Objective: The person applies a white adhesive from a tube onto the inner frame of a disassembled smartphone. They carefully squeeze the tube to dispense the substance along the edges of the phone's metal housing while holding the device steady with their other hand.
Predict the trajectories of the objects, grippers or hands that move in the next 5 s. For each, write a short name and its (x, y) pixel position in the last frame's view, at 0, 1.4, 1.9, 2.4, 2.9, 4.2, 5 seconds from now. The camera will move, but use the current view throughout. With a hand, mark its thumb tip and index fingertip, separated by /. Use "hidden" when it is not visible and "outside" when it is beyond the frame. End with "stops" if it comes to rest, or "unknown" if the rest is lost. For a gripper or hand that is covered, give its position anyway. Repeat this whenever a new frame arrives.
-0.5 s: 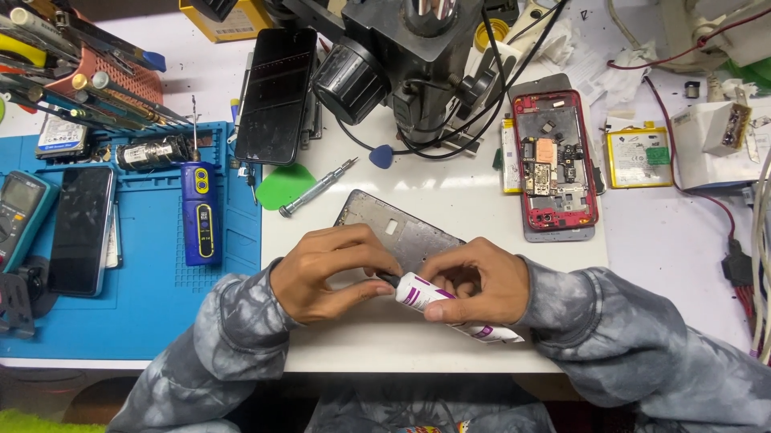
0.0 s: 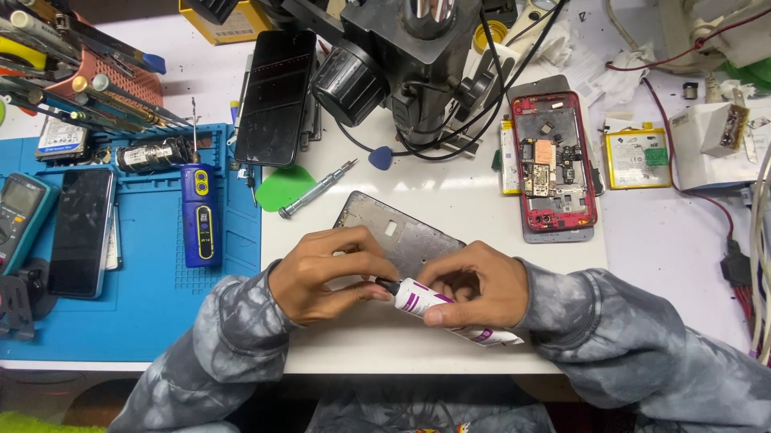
white and purple adhesive tube: (448, 310) (438, 318) (398, 256) (395, 251) (405, 257) (397, 205) (346, 147)
left hand: (395, 287)/(397, 278) (398, 293)/(386, 300) (344, 216)/(318, 260) (350, 221)/(335, 260) (355, 234)/(338, 268) (370, 232)/(362, 192) (348, 174)/(318, 166)
right hand: (427, 325)/(418, 306) (428, 296)/(400, 298) (417, 298)/(405, 234) (438, 256)/(412, 235) (452, 243)/(414, 251) (450, 233)/(434, 184) (453, 261)/(429, 233)

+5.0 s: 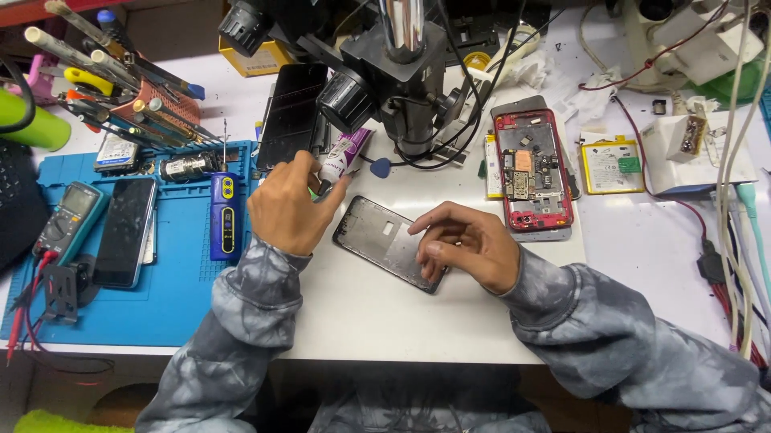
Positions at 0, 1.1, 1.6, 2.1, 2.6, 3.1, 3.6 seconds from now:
white and purple adhesive tube: (342, 156) (348, 139) stops
red phone chassis with exposed circuit board: (532, 171) (532, 171) (532, 171) (532, 171) (532, 171) (513, 171) (506, 174)
left hand: (344, 181)/(318, 173) (366, 180)/(362, 183) (363, 217)/(370, 187) (377, 255)/(385, 192) (294, 165)/(318, 163) (297, 162)/(312, 161) (308, 165)/(321, 163)
right hand: (428, 248)/(411, 228) (459, 206)/(455, 176) (515, 207)/(499, 137) (514, 206)/(500, 139) (510, 205)/(496, 139) (479, 200)/(517, 115) (528, 168)/(543, 114)

